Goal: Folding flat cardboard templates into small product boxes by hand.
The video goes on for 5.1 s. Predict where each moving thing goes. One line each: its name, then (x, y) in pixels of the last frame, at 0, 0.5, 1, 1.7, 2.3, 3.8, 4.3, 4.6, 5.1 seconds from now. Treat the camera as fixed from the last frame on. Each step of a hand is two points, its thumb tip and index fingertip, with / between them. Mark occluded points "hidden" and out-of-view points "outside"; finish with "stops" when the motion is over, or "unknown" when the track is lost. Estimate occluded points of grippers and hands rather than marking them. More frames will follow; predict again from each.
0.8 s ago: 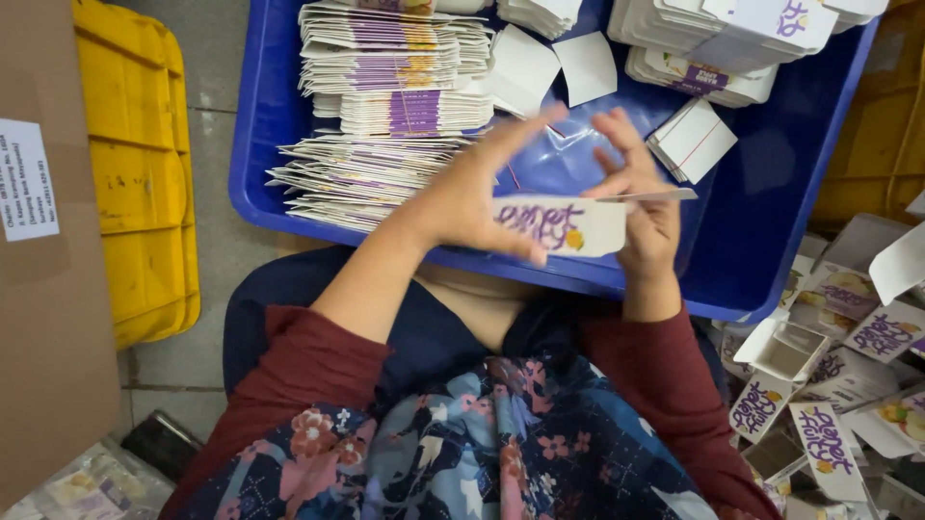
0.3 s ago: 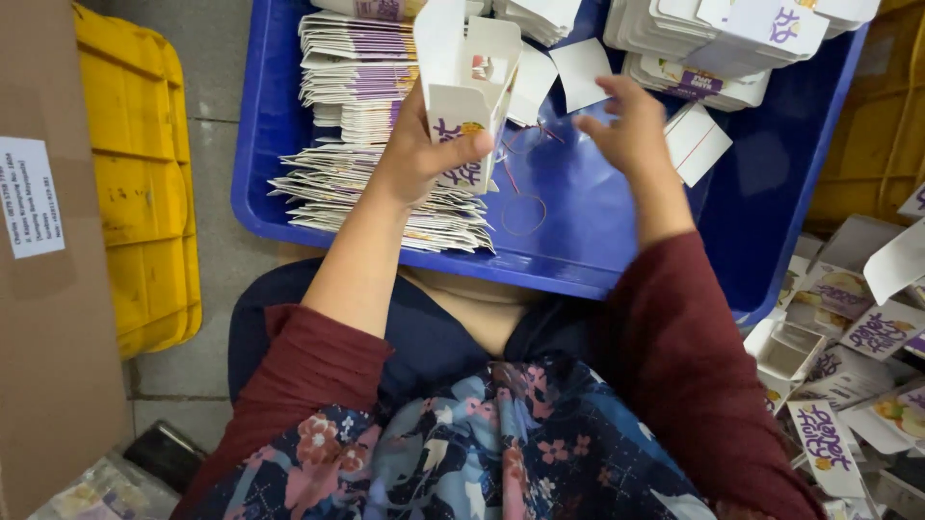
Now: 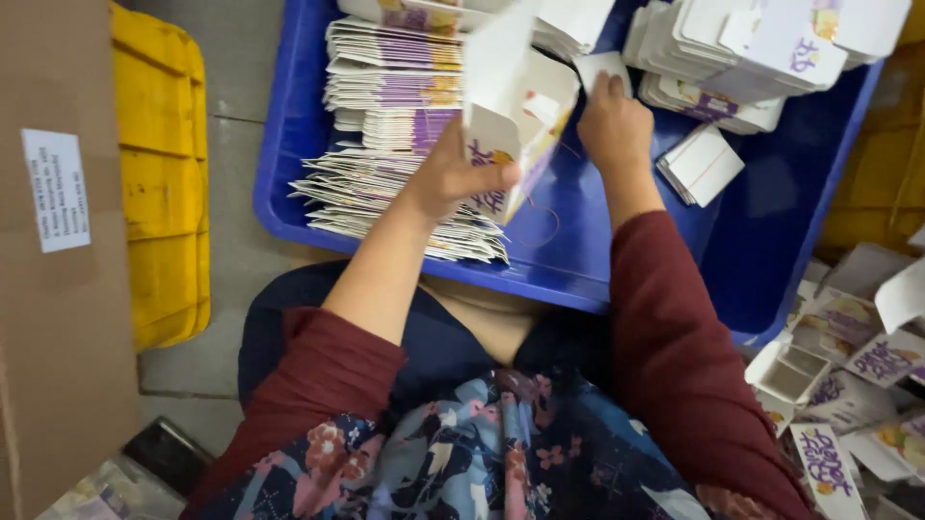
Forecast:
white and purple fruit-print carton: (516, 137) (573, 215) (546, 201) (530, 195) (525, 213) (540, 183) (535, 177) (538, 179) (542, 187)
plain white cardboard insert: (601, 72) (653, 169) (653, 182) (696, 190) (658, 228) (608, 203) hidden hidden hidden
left hand: (512, 183)/(527, 107) (566, 223)/(574, 199) (528, 196)/(546, 185) (531, 227)/(541, 201) (525, 249)/(564, 185) (529, 148)/(538, 120) (517, 134)/(531, 118) (519, 135)/(535, 120) (523, 143)/(542, 138)
right hand: (605, 106)/(609, 72) (646, 177)/(669, 198) (660, 161)/(659, 138) (643, 206)/(704, 146) (614, 227)/(625, 220) (596, 236)/(589, 205) (575, 226)/(571, 204) (576, 225)/(560, 200) (565, 222)/(561, 209)

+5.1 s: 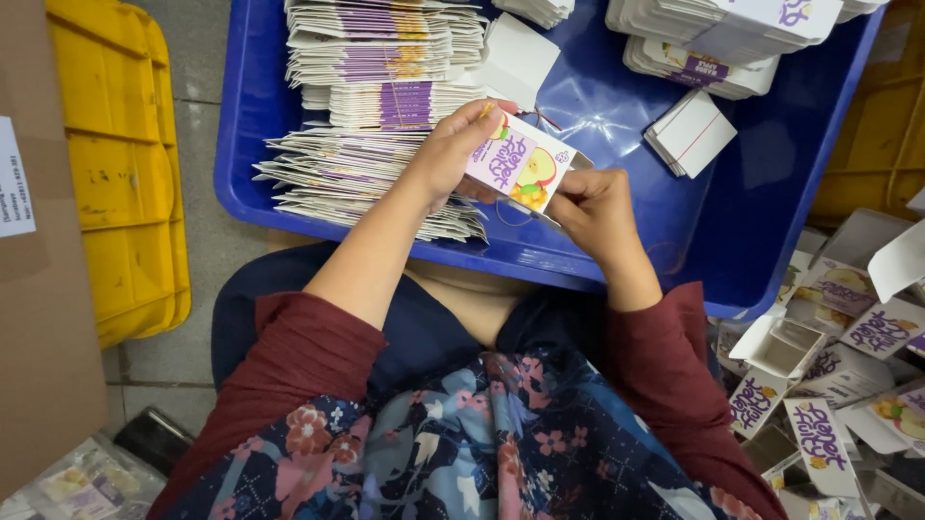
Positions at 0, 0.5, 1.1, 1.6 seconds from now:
white and purple fruit-print carton: (519, 160) (517, 157) (525, 157) (635, 103)
left hand: (496, 113)/(517, 108) (493, 112)/(514, 106) (494, 112)/(513, 103) (455, 85)/(448, 38)
right hand: (544, 196)/(539, 183) (539, 188)/(535, 171) (549, 181)/(549, 156) (686, 161)/(699, 164)

